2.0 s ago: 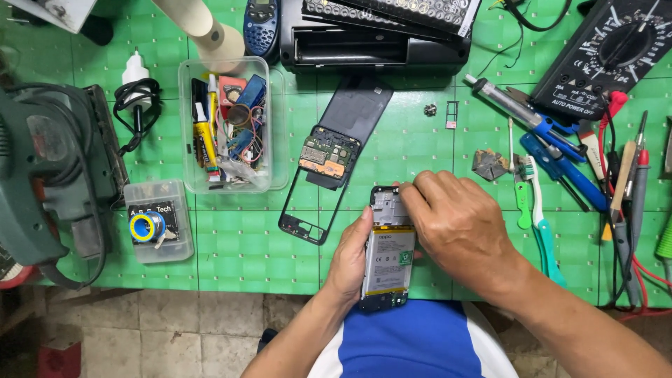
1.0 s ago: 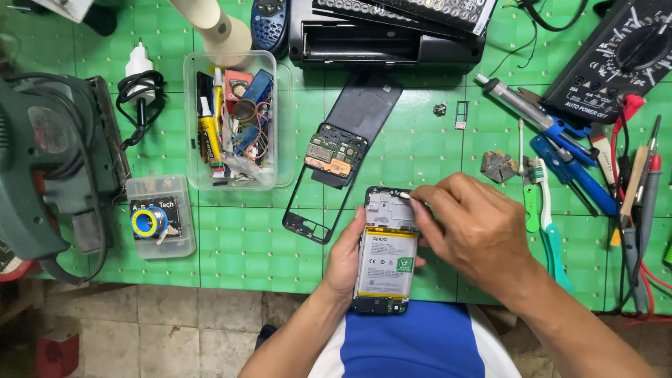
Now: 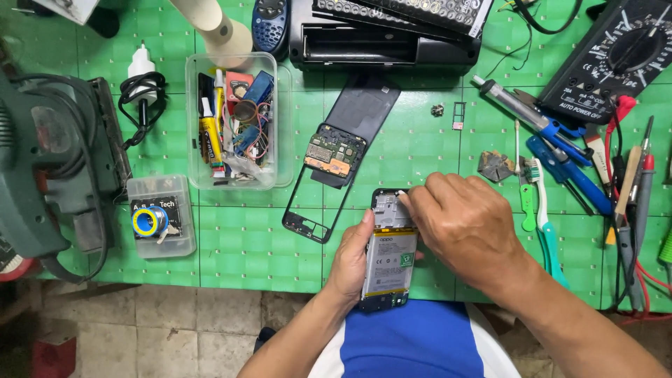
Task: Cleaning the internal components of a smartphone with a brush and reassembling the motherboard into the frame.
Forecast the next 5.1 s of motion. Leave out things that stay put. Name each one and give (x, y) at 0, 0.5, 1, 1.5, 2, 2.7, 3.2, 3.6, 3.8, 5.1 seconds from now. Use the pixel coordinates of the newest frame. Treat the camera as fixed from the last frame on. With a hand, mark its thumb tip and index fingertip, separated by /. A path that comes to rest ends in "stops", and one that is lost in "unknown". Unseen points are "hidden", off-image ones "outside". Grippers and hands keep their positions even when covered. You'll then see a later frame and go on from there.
white cotton swab: (403, 193) (419, 190) (392, 191) (399, 195) (464, 184) (529, 204) (522, 221) (476, 244) (471, 241) (441, 255)
left hand: (370, 211)/(412, 225) (357, 203)/(412, 201) (362, 208)/(407, 208) (369, 211)/(414, 220) (356, 206)/(413, 203) (347, 214)/(401, 206) (354, 214)/(400, 202) (362, 217)/(413, 211) (359, 218)/(413, 211) (354, 216)/(407, 210)
right hand: (400, 193)/(429, 212) (428, 190)/(428, 185) (407, 184)/(412, 194) (420, 191)/(422, 202) (476, 180)/(481, 196) (524, 200)/(527, 204) (512, 217)/(512, 219) (471, 224)/(469, 219) (473, 223)/(471, 220) (469, 241)/(469, 226)

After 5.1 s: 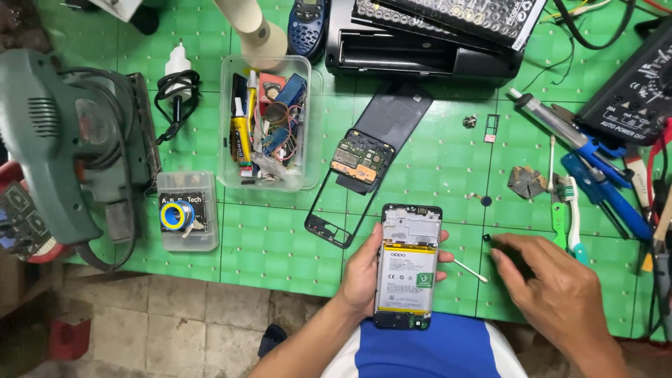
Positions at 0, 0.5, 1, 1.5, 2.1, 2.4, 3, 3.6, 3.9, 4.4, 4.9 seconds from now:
tiny black rubber part: (486, 237) (481, 235) (466, 227) (450, 218) (428, 214) (422, 214) (428, 211) (424, 214) stops
left hand: (379, 224)/(434, 222) (381, 226)/(433, 222) (383, 228)/(436, 225) (384, 227)/(440, 231) (389, 229)/(440, 234) stops
right hand: (497, 257)/(498, 242) (486, 246)/(486, 234) (495, 241)/(495, 237) (457, 215)/(454, 214) (430, 214)/(430, 206) (428, 213)/(424, 209) (432, 210)/(427, 204) (430, 215)/(426, 211) (428, 213)/(423, 216) (424, 215)/(424, 214) (434, 219)/(432, 217)

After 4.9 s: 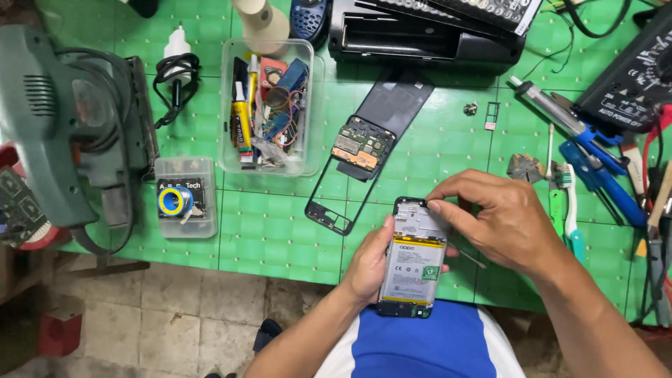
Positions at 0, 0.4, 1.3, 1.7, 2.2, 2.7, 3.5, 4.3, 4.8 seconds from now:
opened smartphone body with battery: (414, 258) (412, 258) (412, 261) (398, 262) (394, 257) (421, 237) (419, 232) (414, 235) (414, 235)
tiny black rubber part: (424, 203) (422, 201) hidden hidden (461, 241) hidden hidden hidden hidden
left hand: (392, 216)/(441, 223) (390, 216)/(438, 222) (392, 224)/(422, 253) (370, 223)/(415, 230) (390, 236)/(393, 228) (421, 227)/(392, 183) (445, 238)/(393, 189) (382, 163)/(326, 134) (374, 158)/(323, 129)
right hand: (435, 203)/(433, 202) (430, 204)/(429, 200) (430, 203)/(435, 203) (466, 236)/(468, 235) (468, 246)/(469, 239) (479, 245)/(478, 240) (491, 241)/(492, 240) (467, 206)/(468, 207) (447, 181)/(450, 184)

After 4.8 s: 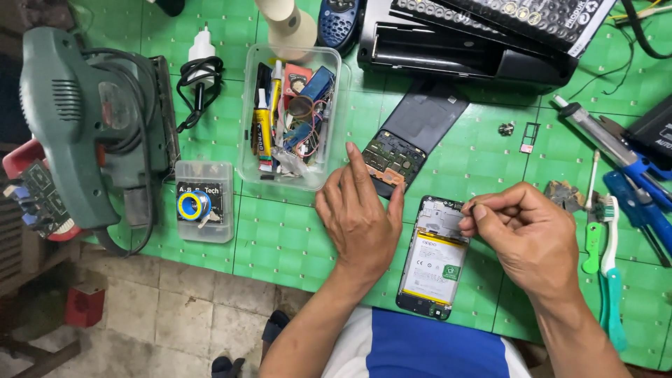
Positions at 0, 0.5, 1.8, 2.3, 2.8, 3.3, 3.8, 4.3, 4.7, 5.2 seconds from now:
green motherboard with copper shield: (392, 163) (401, 167) (366, 250) stops
left hand: (401, 178)/(351, 147) (412, 177)/(380, 157) (362, 255)/(346, 231) (363, 259)/(344, 240) (366, 258)/(346, 241) stops
right hand: (478, 208)/(481, 211) (493, 214)/(488, 205) (496, 218)/(487, 209) (523, 235)/(512, 219) (499, 222)/(494, 213) (465, 208)/(462, 206) (461, 209)/(461, 205) (461, 199)/(463, 203) (460, 202)/(467, 206) (483, 227)/(467, 210)

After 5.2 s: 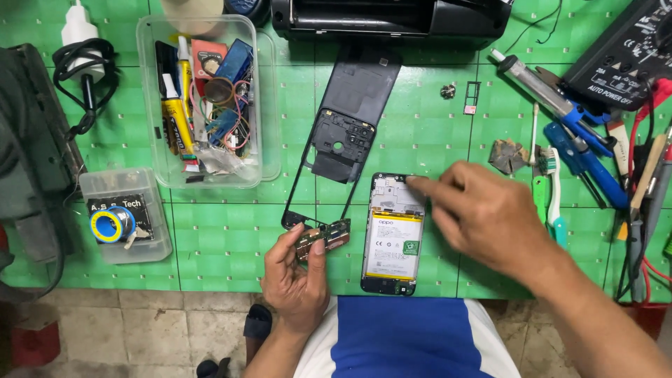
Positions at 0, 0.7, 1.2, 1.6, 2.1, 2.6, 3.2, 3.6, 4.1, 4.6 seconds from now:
white cotton swab: (475, 233) (475, 233) (475, 233) (475, 233) (475, 233) (474, 231) (466, 238) (416, 247) (410, 245) (423, 234)
green motherboard with copper shield: (322, 237) (326, 240) (379, 259) (401, 267) (398, 261) (374, 245) (388, 248) (390, 252) (393, 256) (396, 254)
left hand: (319, 246)/(297, 230) (321, 247)/(296, 228) (371, 255)/(355, 220) (395, 277)/(379, 233) (397, 264)/(400, 237) (371, 246)/(376, 228) (388, 250)/(388, 228) (395, 252)/(397, 232) (400, 257)/(403, 236) (399, 255)/(402, 238)
right hand: (434, 197)/(416, 182) (486, 209)/(491, 212) (444, 270)/(447, 270) (425, 277)/(420, 277) (425, 271)/(421, 278) (473, 235)/(483, 228) (480, 246)/(464, 230) (420, 249)/(420, 242) (418, 245)/(413, 239) (432, 240)/(434, 231)

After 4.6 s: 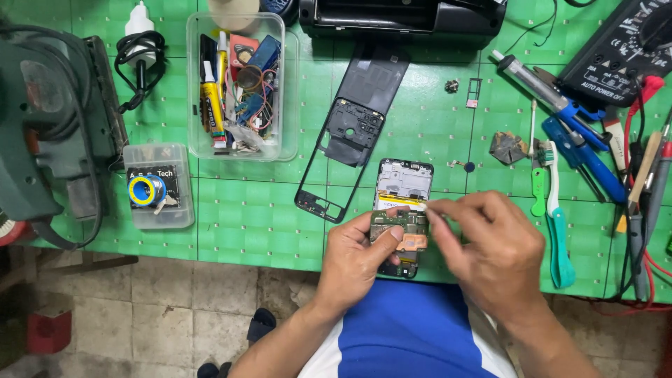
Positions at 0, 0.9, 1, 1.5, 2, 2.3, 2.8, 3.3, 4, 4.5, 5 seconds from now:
white cotton swab: (424, 209) (458, 224) (456, 220) (458, 238) (446, 205) (448, 203) (423, 219) (453, 220) (482, 228) (476, 232) (469, 214)
green motherboard with copper shield: (399, 230) (389, 216) (388, 215) (393, 213) (405, 200) (408, 198) (408, 192) (410, 193) (420, 209) (413, 214) (409, 213)
left hand: (401, 229)/(405, 216) (338, 200)/(389, 197) (340, 199)/(388, 195) (346, 197)/(392, 192) (411, 230)/(362, 173) (421, 250)/(400, 203) (401, 227)/(394, 197) (384, 209)/(384, 198) (414, 224)/(415, 210) (415, 223)/(420, 215) (412, 221)/(413, 219)
right hand: (431, 211)/(433, 202) (450, 222)/(443, 215) (453, 222)/(443, 205) (433, 223)/(426, 227) (431, 220)/(435, 220) (433, 219)/(436, 220) (402, 236)/(411, 217) (424, 240)/(434, 225) (454, 204)/(445, 220) (446, 211)/(438, 224) (472, 223)/(480, 195)

